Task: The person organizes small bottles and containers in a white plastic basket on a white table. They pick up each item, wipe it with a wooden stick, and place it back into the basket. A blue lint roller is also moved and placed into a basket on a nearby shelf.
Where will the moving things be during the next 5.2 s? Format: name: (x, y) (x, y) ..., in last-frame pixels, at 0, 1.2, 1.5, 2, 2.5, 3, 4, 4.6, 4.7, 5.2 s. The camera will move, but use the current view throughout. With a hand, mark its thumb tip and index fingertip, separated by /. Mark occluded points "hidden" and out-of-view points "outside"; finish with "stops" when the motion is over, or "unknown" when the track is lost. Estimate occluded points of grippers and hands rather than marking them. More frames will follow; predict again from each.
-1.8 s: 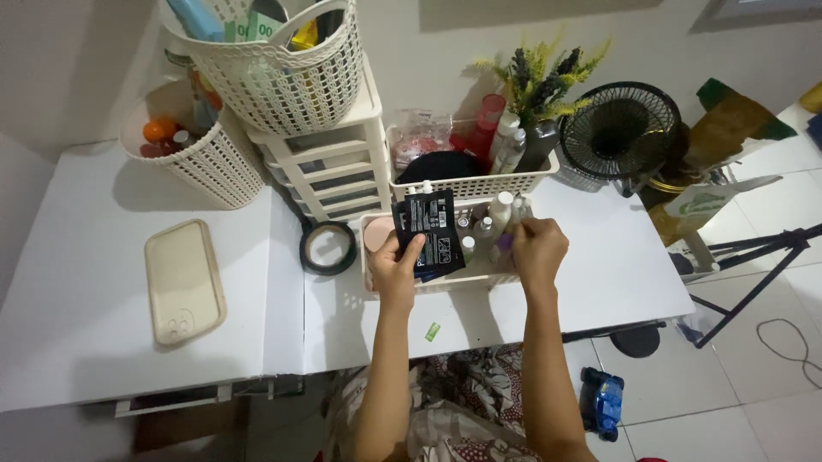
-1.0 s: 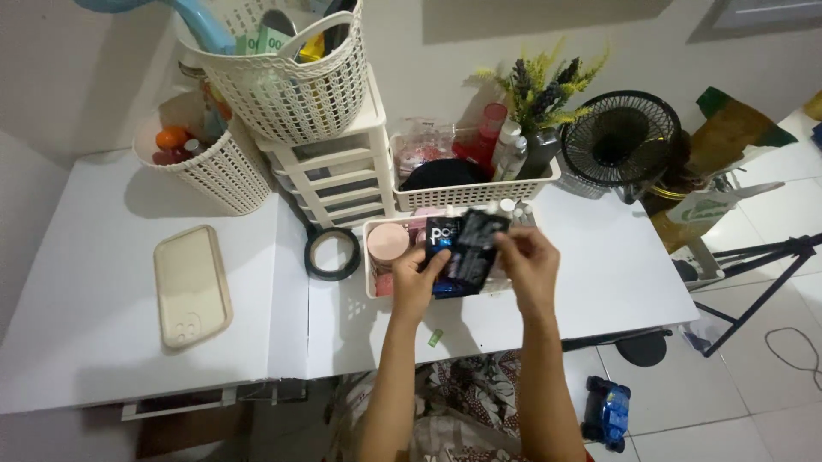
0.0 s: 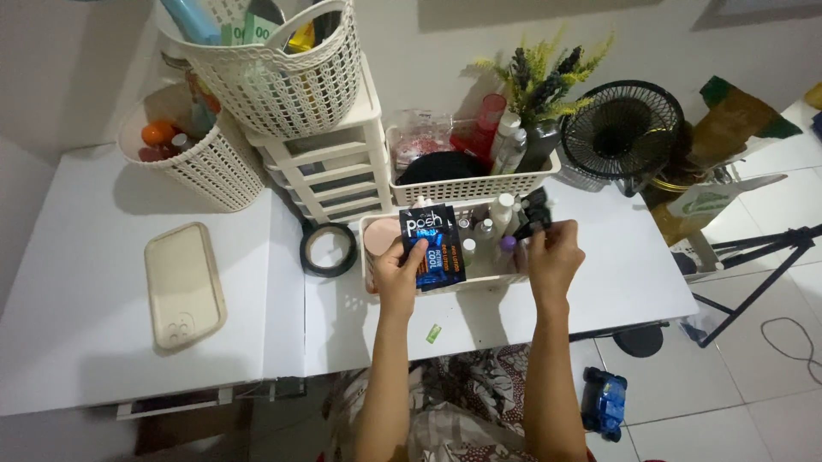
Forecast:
black and blue Posh sachet: (429, 245) (434, 248) (439, 255) (466, 257) (556, 226) (570, 234) (525, 231) (523, 218) (523, 218) hidden
black and blue Posh sachet: (444, 245) (448, 249) (451, 258) (455, 274) (422, 245) (419, 248) (423, 250) (438, 254) (451, 255) (561, 223)
left hand: (427, 242)/(428, 253) (430, 244)/(432, 258) (442, 248)/(438, 265) (466, 256)/(460, 259) (415, 259)/(420, 228) (412, 264)/(415, 231) (416, 260)/(419, 232) (425, 258)/(431, 235) (437, 261)/(444, 238) (476, 260)/(486, 250)
right hand: (543, 231)/(550, 230) (526, 229)/(532, 217) (468, 235)/(485, 219) (472, 247)/(480, 238) (581, 230)/(585, 237) (593, 241)/(594, 244) (531, 228)/(534, 231) (515, 229)/(521, 227) (487, 236)/(503, 223) (586, 231)/(594, 236)

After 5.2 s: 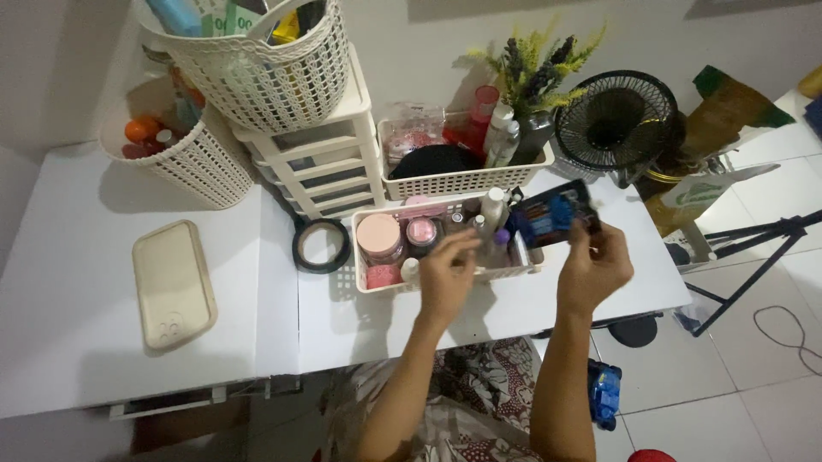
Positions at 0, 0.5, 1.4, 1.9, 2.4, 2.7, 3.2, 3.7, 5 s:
black and blue Posh sachet: (555, 214) (527, 222) (518, 230) (519, 228) (518, 224) (518, 224) hidden hidden hidden
left hand: (469, 253)/(480, 242) (507, 265)/(510, 254) (505, 265)/(509, 253) (489, 266)/(485, 256) (428, 217)/(414, 230) (400, 217)/(401, 208) (358, 248)/(350, 229) (358, 245)/(350, 224) (374, 245)/(352, 223)
right hand: (579, 221)/(588, 227) (548, 226)/(548, 222) (527, 225)/(525, 226) (522, 228)/(524, 227) (457, 214)/(463, 193) (428, 224)/(422, 212) (539, 227)/(538, 222) (534, 220)/(534, 214) (526, 228)/(523, 224)

